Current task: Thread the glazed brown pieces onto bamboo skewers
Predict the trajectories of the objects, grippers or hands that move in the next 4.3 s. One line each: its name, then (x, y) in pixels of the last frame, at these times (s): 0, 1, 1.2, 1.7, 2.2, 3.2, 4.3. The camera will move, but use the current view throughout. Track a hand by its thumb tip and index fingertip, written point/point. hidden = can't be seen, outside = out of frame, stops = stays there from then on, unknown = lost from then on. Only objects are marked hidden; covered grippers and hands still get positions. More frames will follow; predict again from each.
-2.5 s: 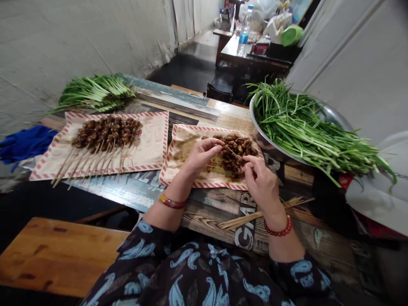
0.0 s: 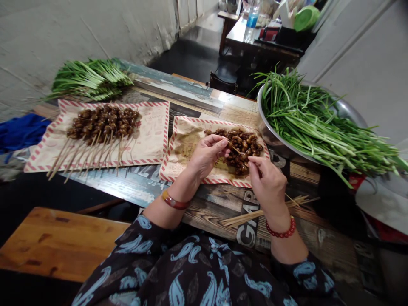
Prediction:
left hand: (230, 142)/(225, 142) (227, 143)/(229, 137) (226, 141)/(231, 135) (229, 143)/(231, 140) (231, 144)/(234, 137) (237, 152)/(238, 148) (238, 153)/(241, 141)

